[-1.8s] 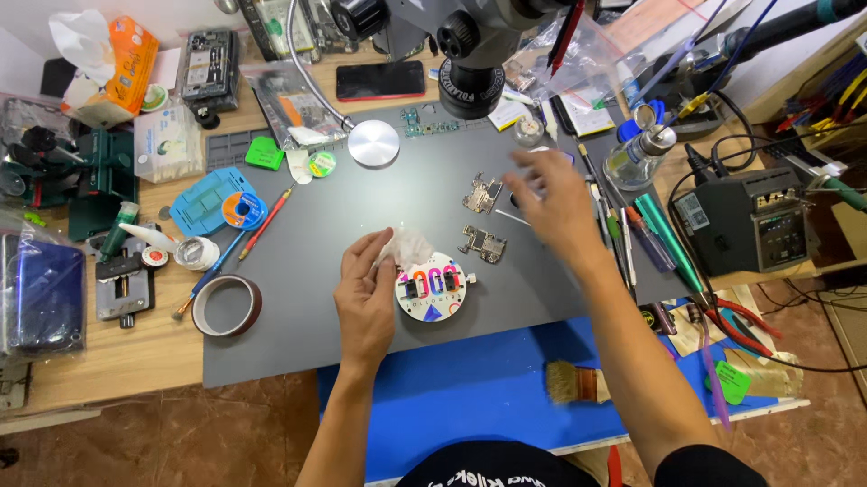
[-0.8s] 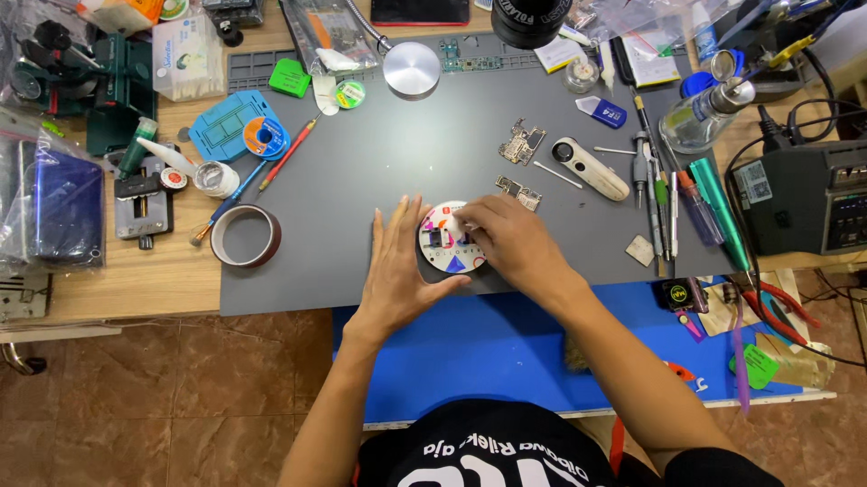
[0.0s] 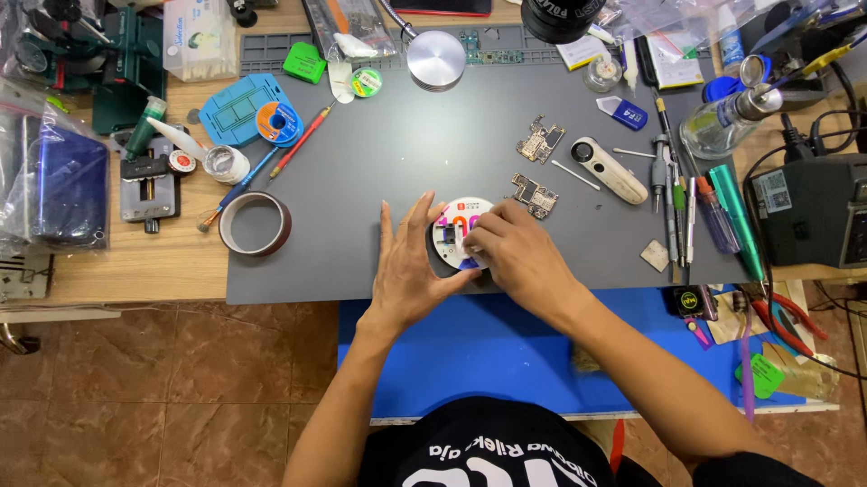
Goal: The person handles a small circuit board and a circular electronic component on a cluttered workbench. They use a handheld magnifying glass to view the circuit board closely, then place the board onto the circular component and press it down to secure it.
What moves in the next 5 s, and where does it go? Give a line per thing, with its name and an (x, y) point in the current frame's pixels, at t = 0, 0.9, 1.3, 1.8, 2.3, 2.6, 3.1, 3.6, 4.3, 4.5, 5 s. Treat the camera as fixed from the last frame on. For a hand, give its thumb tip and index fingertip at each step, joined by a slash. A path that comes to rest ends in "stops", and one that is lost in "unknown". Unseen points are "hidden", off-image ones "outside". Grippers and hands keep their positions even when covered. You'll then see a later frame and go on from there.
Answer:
crumpled white tissue: (471, 249) (489, 242) (463, 230) (485, 257) (470, 255) (482, 253) (459, 207) (468, 237) (474, 248) (462, 185) (480, 233)
left hand: (477, 274)/(431, 192) (455, 237)/(473, 207) (470, 238)/(452, 219) (476, 274)/(439, 195) (468, 274)/(430, 191) (472, 275)/(430, 193) (478, 275)/(428, 192) (478, 274)/(426, 193) (477, 274)/(431, 196) (478, 276)/(433, 202) (482, 273)/(450, 227)
right hand: (473, 247)/(474, 250) (498, 242)/(490, 234) (471, 254)/(467, 222) (490, 252)/(488, 244) (468, 246)/(476, 246) (481, 248)/(489, 245) (473, 208)/(476, 201) (470, 245)/(477, 241) (469, 246)/(477, 244) (469, 181)/(476, 182) (477, 237)/(474, 222)

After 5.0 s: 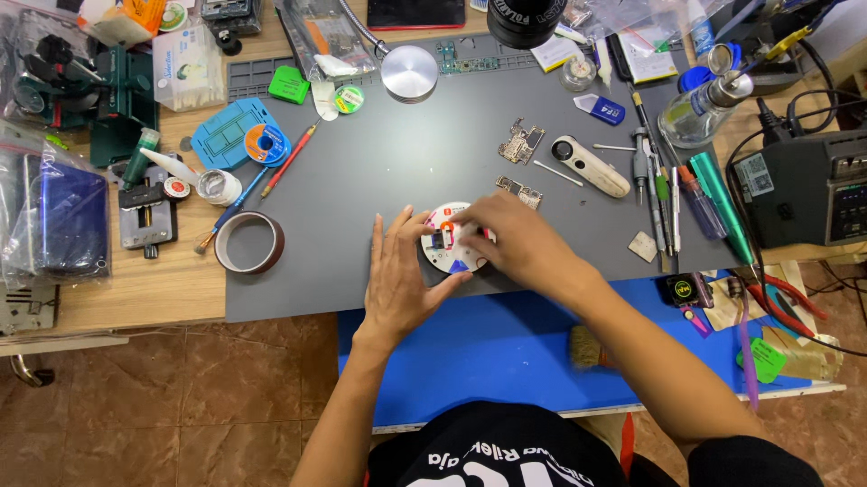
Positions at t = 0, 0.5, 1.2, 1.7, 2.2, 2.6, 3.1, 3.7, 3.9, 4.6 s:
crumpled white tissue: (465, 235) (521, 210) (519, 228) (524, 248) (522, 232) (529, 234) (520, 232) (520, 243) (527, 243) (548, 222)
left hand: (471, 275)/(435, 232) (467, 277)/(426, 215) stops
right hand: (462, 240)/(458, 225) (529, 209)/(515, 200) (472, 254)/(499, 212) (479, 272)/(503, 231) (477, 253)/(500, 214) (484, 260)/(508, 224) (478, 253)/(498, 213) (477, 262)/(500, 223) (478, 268)/(504, 231) (520, 245)/(517, 216)

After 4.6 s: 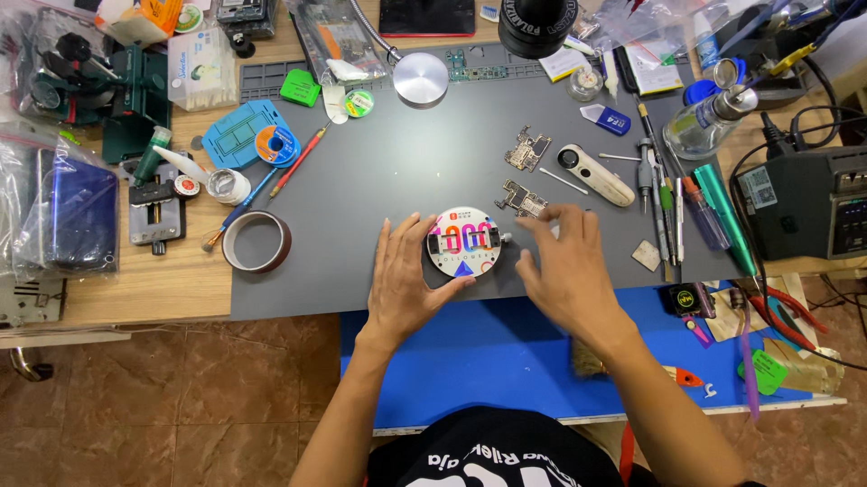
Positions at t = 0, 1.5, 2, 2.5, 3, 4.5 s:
crumpled white tissue: (553, 229) hidden (497, 231) (447, 246) (440, 236) (471, 232)
right hand: (525, 251)/(522, 222) (503, 243)/(508, 225) (508, 239)/(493, 218) (441, 247)/(447, 244) (444, 238)/(446, 233) (468, 219)/(479, 223)

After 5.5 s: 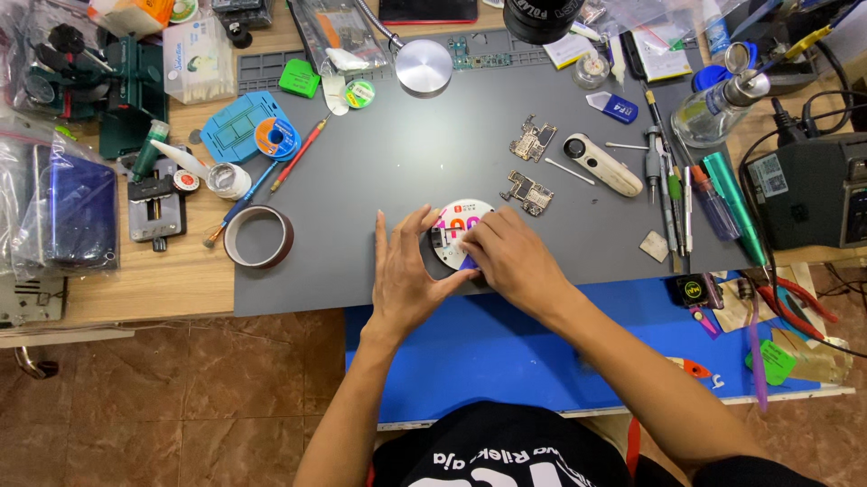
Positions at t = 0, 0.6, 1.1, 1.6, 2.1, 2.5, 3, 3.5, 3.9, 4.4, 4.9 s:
crumpled white tissue: (463, 242) (452, 227) (452, 208) (471, 231) (512, 206) (548, 229) (445, 259) (475, 260) (437, 268) (483, 266) (472, 265)
left hand: (475, 274)/(430, 206) (476, 275)/(429, 207) (479, 278)/(425, 205) (475, 274)/(444, 216) (478, 270)/(473, 224) (474, 275)/(452, 241) (465, 274)/(428, 197) (467, 274)/(430, 206) stops
right hand: (464, 243)/(472, 241) (457, 228)/(467, 228) (458, 209)/(467, 208) (478, 230)/(487, 227) (523, 206)/(530, 201) (558, 230)/(554, 223) (448, 252)/(454, 251) (475, 260)/(485, 258) (441, 261)/(447, 258) (485, 257)/(491, 255) (473, 262)/(477, 262)

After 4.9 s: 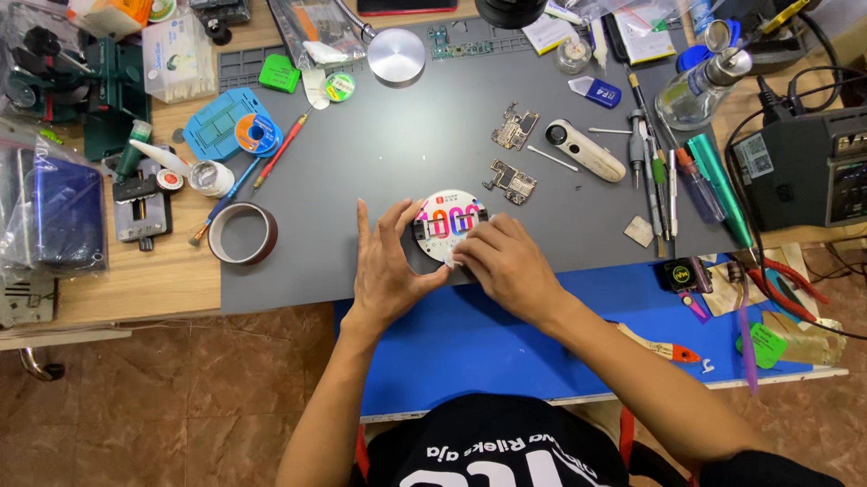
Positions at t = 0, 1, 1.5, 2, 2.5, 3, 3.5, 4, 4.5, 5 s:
crumpled white tissue: (457, 257) (594, 203) (487, 294) stops
left hand: (447, 265)/(409, 201) (467, 263)/(458, 215) (469, 261)/(441, 194) stops
right hand: (455, 253)/(460, 253) (610, 198)/(611, 186) (508, 254)/(509, 247) (495, 227)/(496, 211) (492, 228)/(495, 215) (496, 227)/(497, 215) (497, 228)/(497, 215) (499, 224)/(496, 213) (499, 219)/(498, 215) (503, 215)/(497, 212)

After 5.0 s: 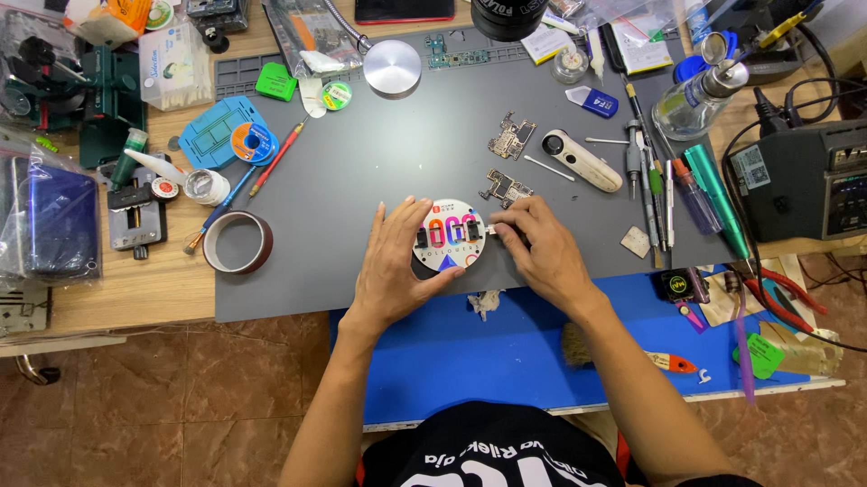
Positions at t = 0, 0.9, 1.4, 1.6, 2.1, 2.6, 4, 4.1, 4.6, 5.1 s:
small circuit board with black chip: (505, 188) (505, 188) (492, 207) (462, 225) (455, 228) (455, 229) (448, 244) (448, 243) (449, 237) (448, 233)
left hand: (465, 271)/(433, 203) (466, 273)/(432, 201) (463, 268)/(431, 202) (457, 265)/(428, 204) (446, 250)/(430, 209) (447, 252)/(432, 210) (453, 273)/(437, 215) (455, 272)/(443, 221) (455, 261)/(444, 221) (456, 260)/(446, 219)
right hand: (500, 224)/(493, 220) (511, 208)/(531, 178) (496, 230)/(507, 196) (473, 238)/(475, 202) (471, 238)/(474, 201) (470, 238)/(472, 203) (490, 220)/(485, 213) (490, 225)/(485, 217) (495, 224)/(487, 223) (495, 225)/(494, 223)

